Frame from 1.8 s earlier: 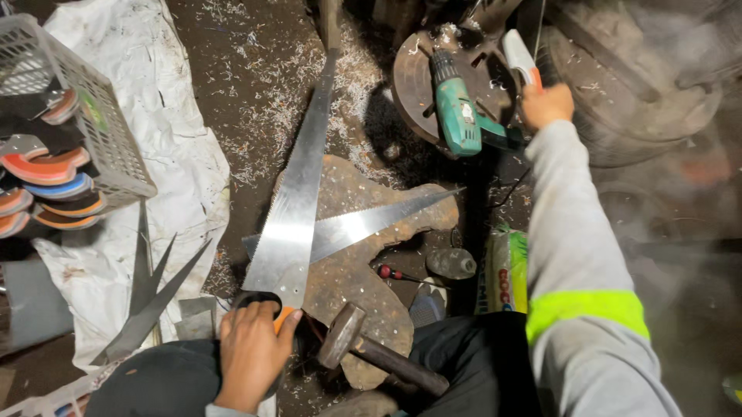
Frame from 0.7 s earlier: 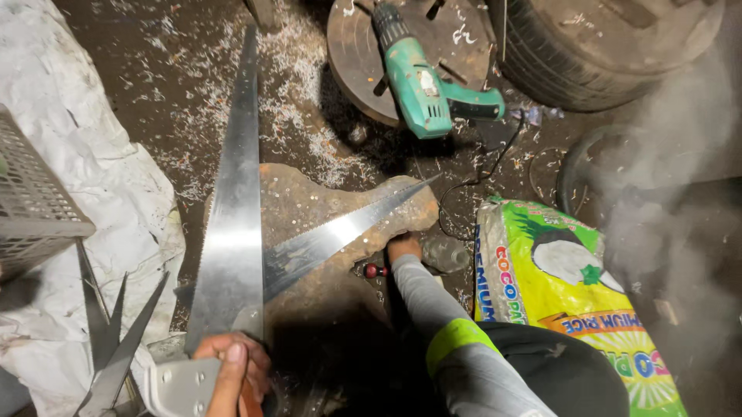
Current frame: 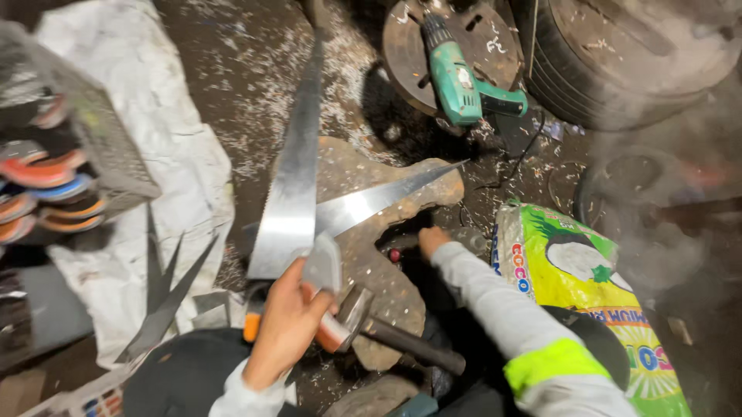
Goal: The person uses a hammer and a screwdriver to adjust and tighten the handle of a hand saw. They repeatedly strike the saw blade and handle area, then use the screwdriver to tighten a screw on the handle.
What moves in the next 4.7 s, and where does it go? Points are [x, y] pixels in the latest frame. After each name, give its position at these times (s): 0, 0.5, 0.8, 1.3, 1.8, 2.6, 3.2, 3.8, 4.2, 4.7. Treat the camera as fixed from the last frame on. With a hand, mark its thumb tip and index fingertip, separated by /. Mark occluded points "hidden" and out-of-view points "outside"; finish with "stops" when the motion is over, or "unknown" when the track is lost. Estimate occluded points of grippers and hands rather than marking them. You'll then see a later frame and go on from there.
loose gray and reddish-orange saw handle: [325, 295] [337, 369] [348, 414] [346, 399] [348, 383] [346, 399] [349, 394] [350, 379] [352, 389] [344, 387]
left hand: [324, 298]/[324, 269] [339, 357]/[367, 310] [363, 413]/[386, 357] [365, 401]/[377, 344] [366, 393]/[374, 338] [360, 394]/[375, 343] [364, 394]/[376, 339] [360, 385]/[361, 331] [363, 394]/[365, 340] [365, 384]/[371, 335]
right hand: [422, 242]/[423, 239] [401, 354]/[401, 341] [377, 414]/[376, 406] [362, 399]/[366, 396] [365, 386]/[368, 382] [380, 392]/[373, 381] [367, 391]/[365, 384] [364, 380]/[368, 373] [366, 370]/[373, 370] [369, 395]/[364, 385]

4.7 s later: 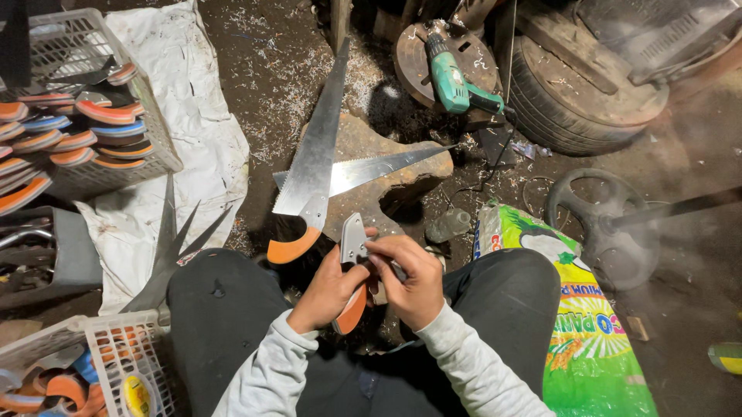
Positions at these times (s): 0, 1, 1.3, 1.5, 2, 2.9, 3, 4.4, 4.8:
loose gray and reddish-orange saw handle: [352, 271] [355, 263] [360, 261] [365, 267] [360, 348] [356, 292] [365, 272] [352, 274] [355, 277]
left hand: [370, 266]/[376, 234] [358, 275]/[369, 228] [363, 279]/[370, 231] [370, 290]/[385, 268] [381, 387]/[382, 377] [386, 297]/[381, 284] [393, 273]/[390, 265] [380, 255]/[381, 259] [381, 255]/[384, 263]
right hand: [377, 257]/[374, 245] [363, 262]/[366, 255] [369, 251]/[375, 262] [370, 257]/[388, 247] [365, 347]/[382, 338] [384, 257]/[386, 278] [390, 235]/[386, 261] [403, 247]/[401, 247] [392, 258]/[390, 255]

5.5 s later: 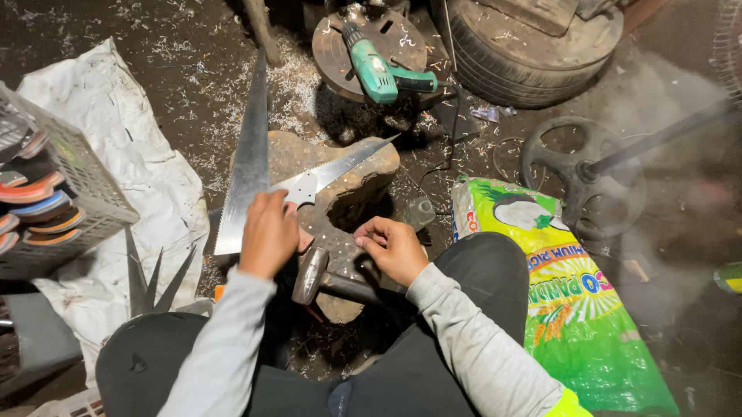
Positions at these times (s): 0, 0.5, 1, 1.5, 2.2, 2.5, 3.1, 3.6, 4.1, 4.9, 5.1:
hand saw with orange handle: [247, 189] [247, 189] [250, 190] [253, 193] [227, 190] [283, 207] [351, 231] stops
loose gray and reddish-orange saw handle: [298, 200] [294, 213] [294, 213] [289, 212] [284, 184] stops
heavy metal hammer: [339, 285] [339, 285] [339, 285] [339, 285] [316, 282] [351, 271] [438, 240] [423, 241] [413, 248] [396, 254] [392, 257]
left hand: [291, 209]/[284, 194] [283, 282]/[300, 286] [239, 292]/[252, 286] [277, 270]/[254, 266] [261, 290]/[242, 290] [299, 323]/[280, 318] [329, 325]/[315, 318] [307, 319]/[314, 315] [328, 309]/[336, 294] [336, 297]/[333, 295] [337, 296]/[332, 292]
right hand: [359, 239]/[360, 236] [320, 286]/[319, 282] [397, 219]/[390, 214] [303, 233]/[317, 221] [339, 289]/[344, 234] [367, 280]/[377, 261] [424, 232]/[428, 254] [412, 240]/[421, 251] [400, 248]/[405, 251] [390, 257]/[403, 258] [388, 261]/[398, 257]

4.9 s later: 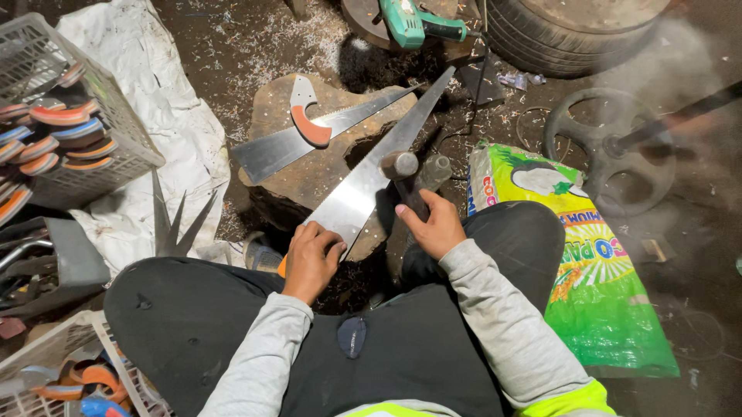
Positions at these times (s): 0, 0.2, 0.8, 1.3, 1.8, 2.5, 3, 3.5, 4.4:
hand saw with orange handle: [363, 185] [363, 185] [360, 188] [361, 187] [360, 186] [358, 185] [355, 187] [353, 190] [263, 128]
heavy metal hammer: [407, 186] [403, 188] [391, 193] [377, 208] [308, 268] [300, 260] [321, 251] [376, 214] [380, 216]
left hand: [343, 244]/[340, 241] [344, 243]/[340, 240] [337, 259]/[316, 248] [334, 265]/[322, 249] [326, 261]/[325, 248] [328, 266]/[322, 242] [329, 266]/[321, 252] [331, 264]/[335, 242] [189, 264]/[204, 232]
right hand: [399, 207]/[412, 210] [397, 210]/[407, 208] [393, 212]/[404, 210] [387, 219]/[399, 216] [361, 272]/[372, 250] [355, 260]/[367, 242] [367, 251]/[382, 240] [403, 216]/[411, 232] [403, 217]/[410, 215]

